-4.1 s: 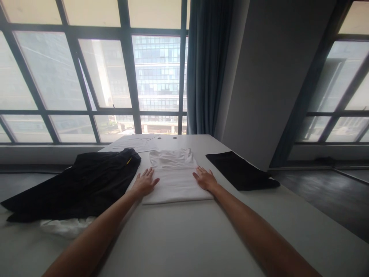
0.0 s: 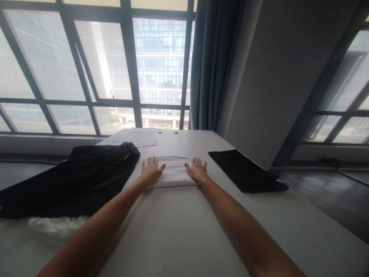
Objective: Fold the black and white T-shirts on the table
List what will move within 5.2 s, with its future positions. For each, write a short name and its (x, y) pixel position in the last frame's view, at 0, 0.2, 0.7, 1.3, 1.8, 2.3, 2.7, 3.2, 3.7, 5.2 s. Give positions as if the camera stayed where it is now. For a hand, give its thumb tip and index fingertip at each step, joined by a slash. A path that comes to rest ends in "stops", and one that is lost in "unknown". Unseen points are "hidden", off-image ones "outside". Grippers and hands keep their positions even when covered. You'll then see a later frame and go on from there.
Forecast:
white T-shirt: (174, 172) (174, 171) (172, 173) (174, 171) (173, 167) (221, 147) (239, 158) (236, 164) (241, 162) (238, 165)
left hand: (165, 165)/(159, 160) (174, 175)/(171, 168) (151, 171)/(145, 167) (151, 174)/(147, 166) (151, 172)/(147, 166) (152, 174)/(148, 168) (152, 174)/(150, 170) stops
right hand: (184, 163)/(191, 158) (178, 171)/(182, 164) (194, 169)/(203, 168) (193, 155)/(190, 163) (191, 151)/(192, 149) (234, 141)/(240, 138) (261, 157)/(267, 154) (258, 167)/(272, 165) (219, 170)/(221, 162) (268, 163)/(271, 161)

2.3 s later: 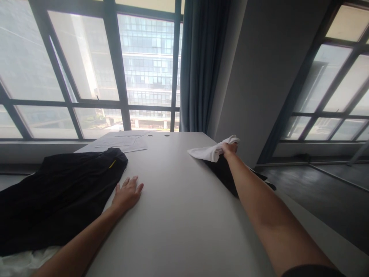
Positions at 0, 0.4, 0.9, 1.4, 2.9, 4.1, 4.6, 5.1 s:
white T-shirt: (212, 151) (233, 163) (232, 171) (237, 171) (231, 170) hidden (243, 173) (243, 173)
black Nike T-shirt: (62, 199) (62, 199) (62, 199) (62, 199) (62, 199) (62, 199) (47, 201) hidden
left hand: (141, 185)/(137, 177) (141, 185)/(139, 179) (141, 185)/(139, 180) (142, 185)/(139, 180) (142, 186)/(139, 180) (142, 187)/(140, 181) (116, 175)/(112, 173) unknown
right hand: (224, 144)/(229, 141) (250, 160)/(255, 157) (248, 170)/(260, 167) (211, 174)/(213, 166) (257, 166)/(259, 163) unknown

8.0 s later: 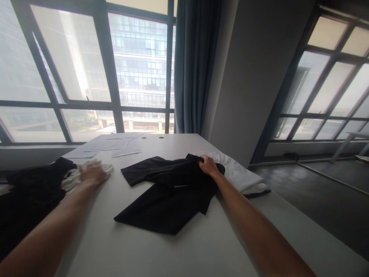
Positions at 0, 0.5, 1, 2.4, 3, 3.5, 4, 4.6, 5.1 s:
black Nike T-shirt: (170, 192) (166, 195) (157, 210) hidden (155, 198) (154, 192) (152, 199) (156, 209) (153, 198)
crumpled off-white garment: (81, 178) (73, 198) stops
right hand: (198, 161)/(196, 158) (212, 154)/(210, 154) (211, 165)/(210, 159) unknown

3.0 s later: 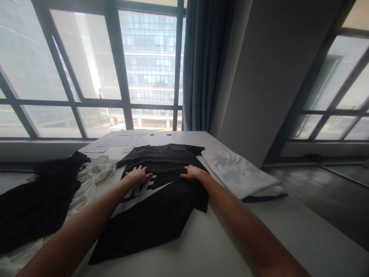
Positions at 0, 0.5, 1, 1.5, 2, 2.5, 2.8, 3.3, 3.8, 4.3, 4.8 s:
black Nike T-shirt: (161, 194) (161, 187) (160, 189) (163, 198) (161, 191) (164, 201) (163, 200) (165, 199) (176, 195) (175, 197) (174, 198)
left hand: (153, 174)/(148, 168) (146, 174)/(145, 170) (148, 194)/(147, 183) (146, 203)/(147, 187) (141, 183)/(141, 174) (140, 179)/(138, 175) (131, 164)/(129, 165) unknown
right hand: (178, 177)/(183, 168) (192, 171)/(193, 167) (202, 190)/(202, 180) (202, 185)/(203, 180) (182, 183)/(183, 173) (183, 184)/(187, 178) (182, 171)/(184, 167) (187, 165)/(188, 166) (189, 166)/(189, 166) (189, 166)/(189, 167) (174, 161)/(174, 160)

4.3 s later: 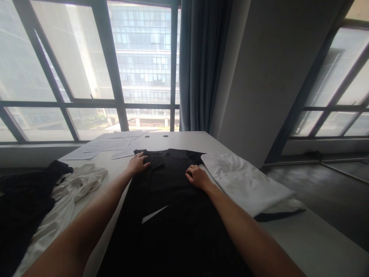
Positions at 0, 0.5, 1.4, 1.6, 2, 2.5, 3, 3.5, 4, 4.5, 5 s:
black Nike T-shirt: (171, 211) (170, 211) (168, 212) (167, 213) (168, 212) (166, 211) (168, 210) (160, 209) stops
left hand: (148, 163)/(147, 156) (141, 159)/(136, 152) unknown
right hand: (186, 174)/(186, 174) (169, 168)/(169, 167) (153, 170)/(154, 166) (153, 167)/(154, 164) (148, 174)/(153, 164) (189, 155)/(194, 155) (189, 147)/(190, 143) (155, 157)/(152, 151) (158, 165)/(162, 158) (157, 163)/(160, 158) (159, 160)/(166, 158)

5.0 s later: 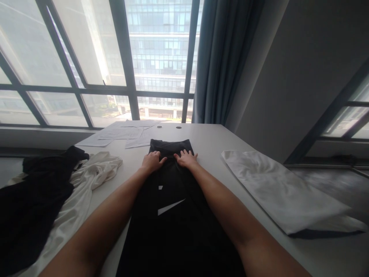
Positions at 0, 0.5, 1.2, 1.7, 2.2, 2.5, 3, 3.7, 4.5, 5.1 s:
black Nike T-shirt: (175, 203) (175, 212) (177, 211) (176, 194) (179, 183) (181, 183) (182, 195) (186, 200) (185, 198) (178, 200)
left hand: (167, 158)/(162, 157) (168, 160)/(168, 157) (169, 163)/(167, 160) (165, 157)/(165, 154) (167, 161)/(167, 154) (173, 180)/(168, 173) (161, 218)/(162, 214) (176, 207)/(181, 205) (174, 218)/(171, 195) (169, 201)/(164, 184)
right hand: (174, 153)/(181, 151) (174, 149)/(173, 145) (173, 150)/(175, 146) (167, 159)/(172, 153) (181, 172)/(187, 165) (194, 179)/(199, 169) (210, 199)/(207, 187) (197, 210)/(197, 198) (194, 209)/(195, 191) (193, 207)/(196, 186)

